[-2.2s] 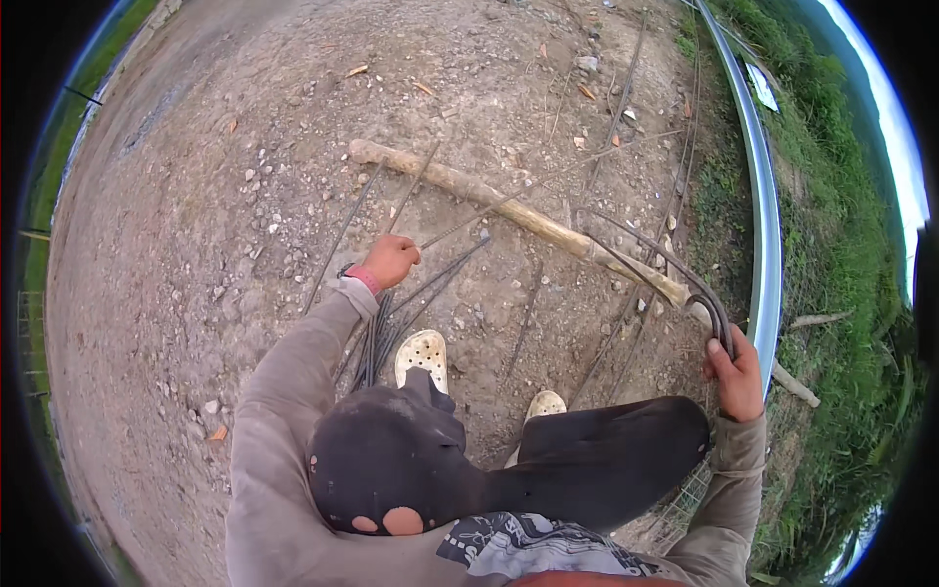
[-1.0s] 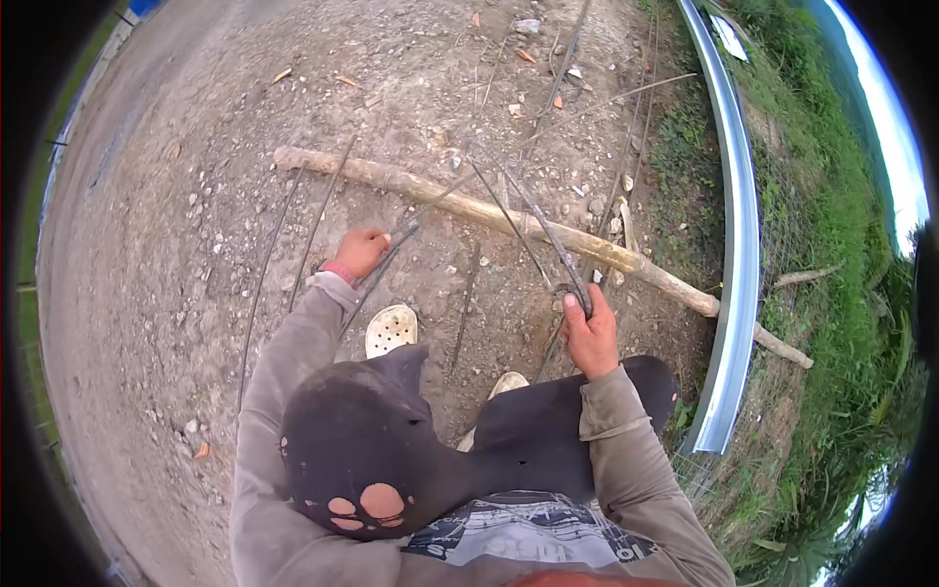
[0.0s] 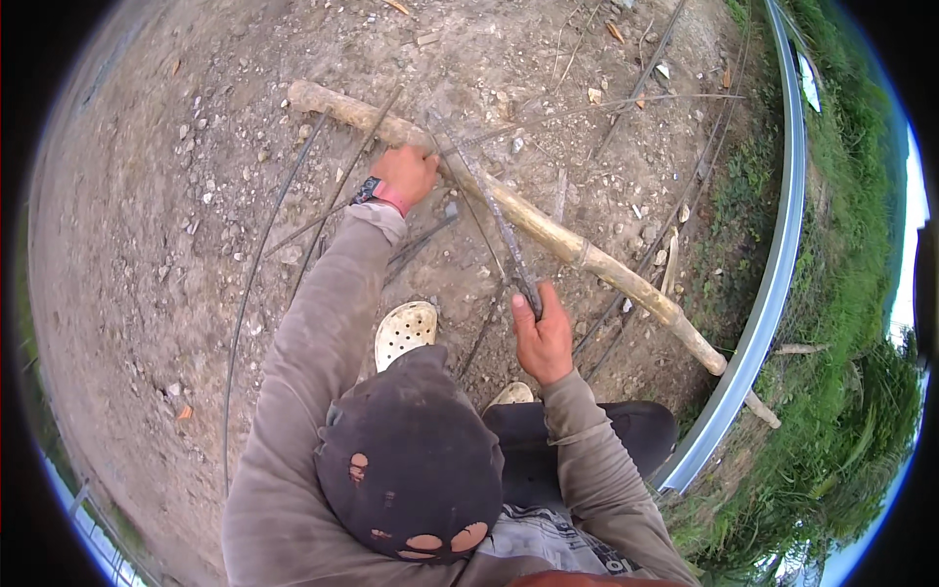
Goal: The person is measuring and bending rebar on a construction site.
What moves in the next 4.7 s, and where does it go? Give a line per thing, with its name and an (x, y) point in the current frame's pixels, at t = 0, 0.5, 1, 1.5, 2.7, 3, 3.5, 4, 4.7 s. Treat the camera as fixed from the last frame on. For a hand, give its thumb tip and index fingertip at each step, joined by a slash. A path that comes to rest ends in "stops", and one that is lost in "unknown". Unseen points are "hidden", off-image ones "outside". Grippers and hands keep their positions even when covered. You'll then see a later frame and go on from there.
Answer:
metal-framed hacksaw: (487, 217) (468, 185) (467, 168) (459, 166) (458, 183) (474, 138) (463, 181) (475, 227) (475, 231)
long thin rebar rod: (502, 131) (501, 130) (517, 129) (481, 139) (489, 131) (487, 121) (489, 127) (492, 124) (483, 122)
left hand: (437, 160)/(423, 163) (437, 157)/(428, 158) (442, 161)/(429, 167) (348, 146)/(330, 153) (421, 161)/(403, 178) (415, 151)/(397, 165) (417, 155)/(395, 171) (415, 159)/(396, 176) (406, 154)/(387, 169)
right hand: (515, 299)/(524, 299) (495, 264)/(504, 272) (493, 247)/(497, 251) (480, 229)/(480, 236) (486, 258)/(485, 273) (481, 215)/(478, 228) (486, 253)/(490, 262) (496, 309)/(499, 321) (492, 301)/(495, 306)

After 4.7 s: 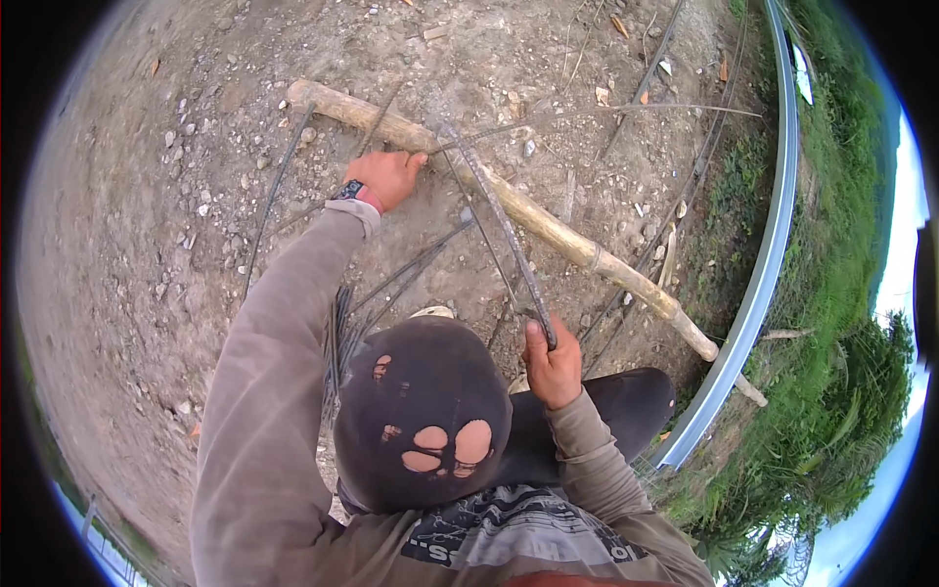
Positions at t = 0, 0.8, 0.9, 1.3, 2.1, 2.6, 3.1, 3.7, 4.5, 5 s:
metal-framed hacksaw: (502, 239) (470, 194) (485, 228) (483, 232) (473, 208) (484, 225) (465, 154) (460, 171) (456, 168) (484, 231)
right hand: (521, 308)/(520, 311) (494, 260)/(501, 262) (509, 293)/(512, 292) (503, 297)/(506, 295) (491, 273)/(496, 277) (505, 299)/(511, 304) (487, 238)/(493, 245) (478, 232)/(485, 237) (477, 235)/(483, 241) (500, 294)/(505, 301)

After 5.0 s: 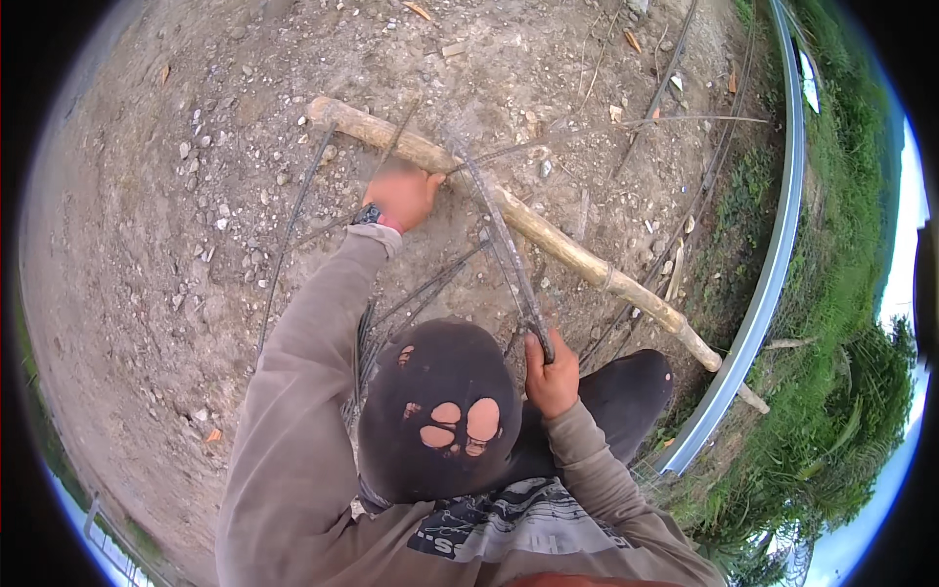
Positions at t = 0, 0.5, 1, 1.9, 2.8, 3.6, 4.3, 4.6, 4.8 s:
metal-framed hacksaw: (506, 252) (493, 204) (481, 145) (485, 210) (504, 253) (504, 253) (470, 180) (475, 144) (498, 244)
long thin rebar rod: (521, 145) (530, 140) (544, 145) (522, 145) (522, 147) (524, 148) (520, 138) (535, 136) (512, 141)
right hand: (520, 314)/(525, 319) (512, 273)/(515, 278) (493, 219)/(499, 226) (501, 277)/(506, 282) (518, 312)/(520, 313) (519, 320)/(522, 324) (494, 250)/(498, 260) (494, 222)/(500, 229) (515, 308)/(519, 314)

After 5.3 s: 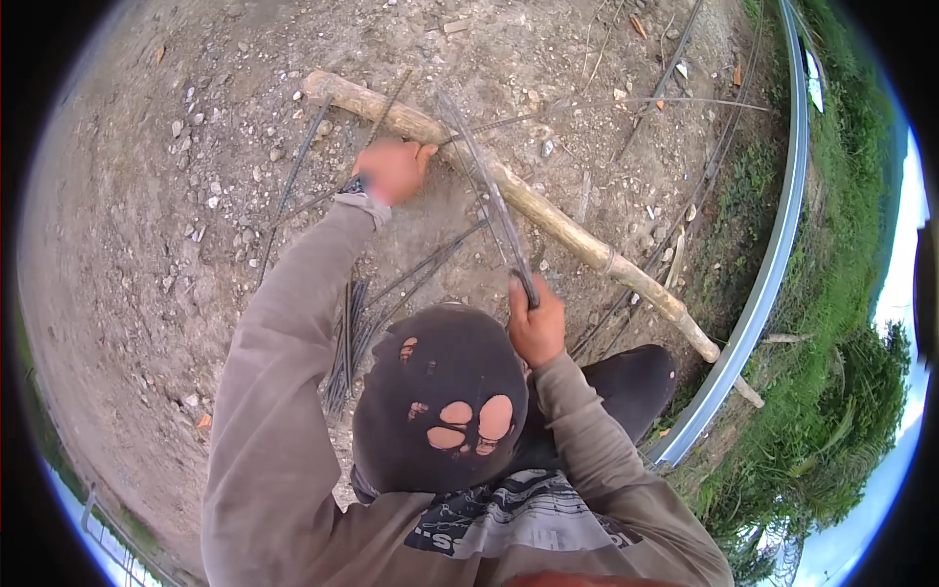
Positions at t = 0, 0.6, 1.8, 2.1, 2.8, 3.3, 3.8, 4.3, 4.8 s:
metal-framed hacksaw: (489, 203) (471, 118) (645, 261) stops
long thin rebar rod: (521, 117) (546, 118) (666, 445) (647, 429) (609, 390) (600, 258) (615, 265) stops
short cut rebar piece: hidden hidden hidden hidden hidden (370, 249) (381, 233) (343, 340) (419, 258)
short straight rebar piece: hidden hidden (469, 365) (469, 365) hidden hidden (440, 294) (410, 266) (446, 262)
left hand: (436, 147)/(414, 160) (440, 146)/(421, 155) (227, 543)/(201, 554) (162, 539)/(161, 516) (244, 155)/(284, 162) (378, 263)/(376, 258) (360, 252)/(351, 247) (342, 260)/(358, 261) (414, 149)/(430, 150)
right hand: (510, 268)/(512, 273) (489, 184)/(496, 190) (503, 278)/(526, 251) (500, 291)/(518, 261) (473, 294)/(485, 273) (479, 245)/(487, 230) (485, 271)/(487, 264) (399, 259)/(381, 251) (439, 231)/(416, 220)

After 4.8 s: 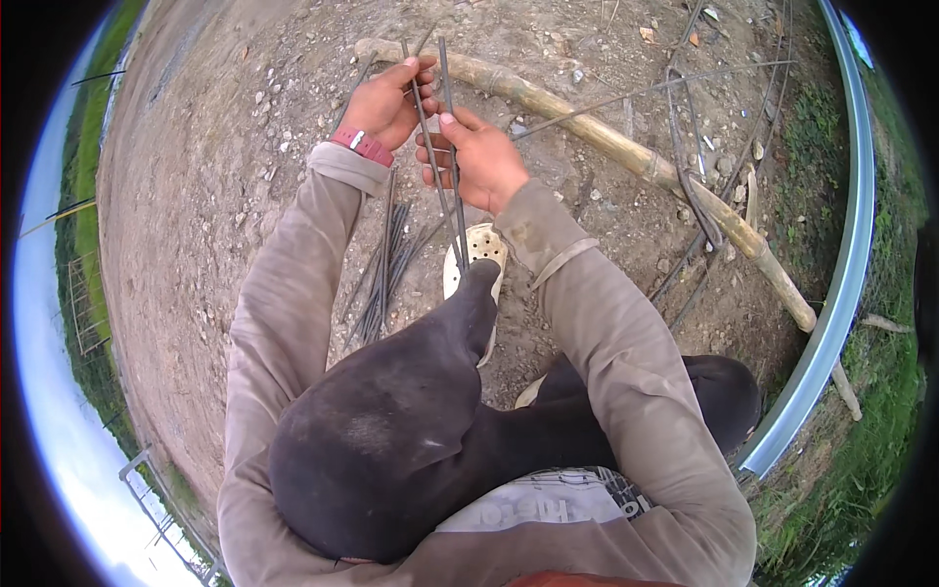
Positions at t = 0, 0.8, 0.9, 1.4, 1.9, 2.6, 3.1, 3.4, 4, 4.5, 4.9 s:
metal-framed hacksaw: (690, 161) (690, 161) (690, 161) (690, 161) (690, 161) (690, 161) (690, 161) (690, 161) (688, 136) (708, 141) (723, 122)
long thin rebar rod: (616, 100) (616, 100) (616, 100) (616, 100) (616, 100) (616, 100) (616, 100) (616, 100) (606, 99) (590, 86) (525, 88)
short cut rebar piece: (430, 150) (436, 136) (431, 135) (436, 139) (411, 137) (384, 137) (372, 169) (371, 196) stops
short straight rebar piece: (453, 150) (445, 133) (438, 133) (445, 137) (424, 131) (395, 133) (381, 167) (343, 153) (509, 156) (489, 141) (435, 151)
left hand: (415, 56)/(436, 62) (406, 39)/(422, 42) (397, 39)/(413, 43) (405, 56)/(420, 54) (400, 95)/(408, 88) (365, 98)/(373, 87) (373, 139)/(380, 127) (356, 162)/(358, 156) (563, 130)/(563, 126) (540, 127)/(543, 120) (482, 135)/(489, 129)
right hand: (443, 119)/(426, 117) (457, 151)/(440, 146) (458, 169)/(440, 160) (463, 183)/(445, 165) (568, 224)/(526, 183) unknown

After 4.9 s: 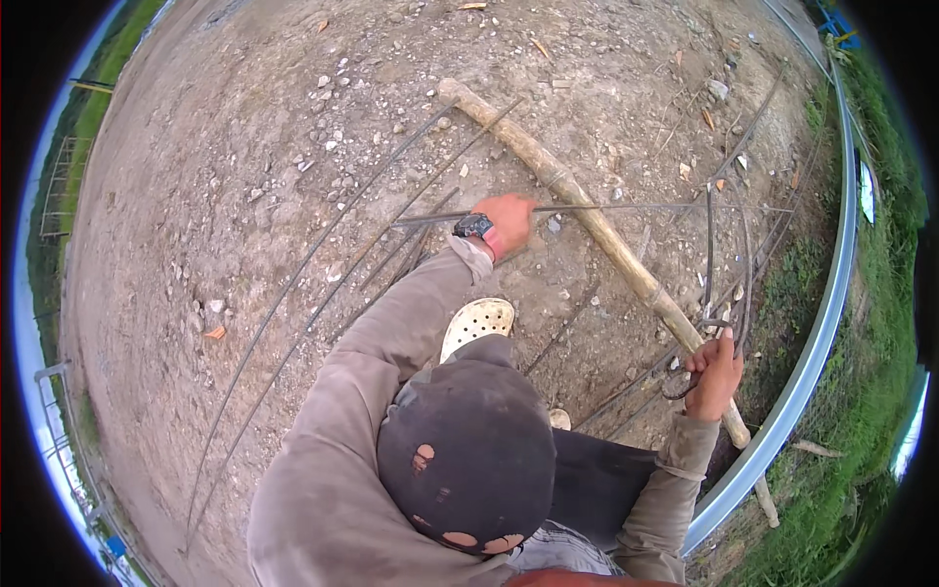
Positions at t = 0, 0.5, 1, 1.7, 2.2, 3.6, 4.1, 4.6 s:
metal-framed hacksaw: (726, 276) (656, 253) (611, 248) (589, 192) (592, 199) (592, 206) (591, 214) (595, 253)
long thin rebar rod: (594, 207) (592, 208) (626, 205) (633, 190) (627, 183) (640, 185) (633, 181) (624, 177)
short straight rebar piece: (477, 216) (476, 211) (483, 194) (492, 179) (494, 180) (595, 52) stops
left hand: (523, 218)/(529, 214) (520, 214)/(516, 212) (521, 198)/(509, 196) (521, 184)/(509, 182) (521, 182)/(509, 180) (550, 195)/(530, 200) (545, 195)/(527, 200) (539, 197)/(521, 202)
right hand: (726, 326)/(718, 337) (664, 320)/(660, 327) (620, 312)/(615, 327) (599, 245)/(592, 269) (596, 253)/(589, 272) (596, 261)/(594, 277) (591, 271)/(588, 288) (596, 306)/(590, 318)

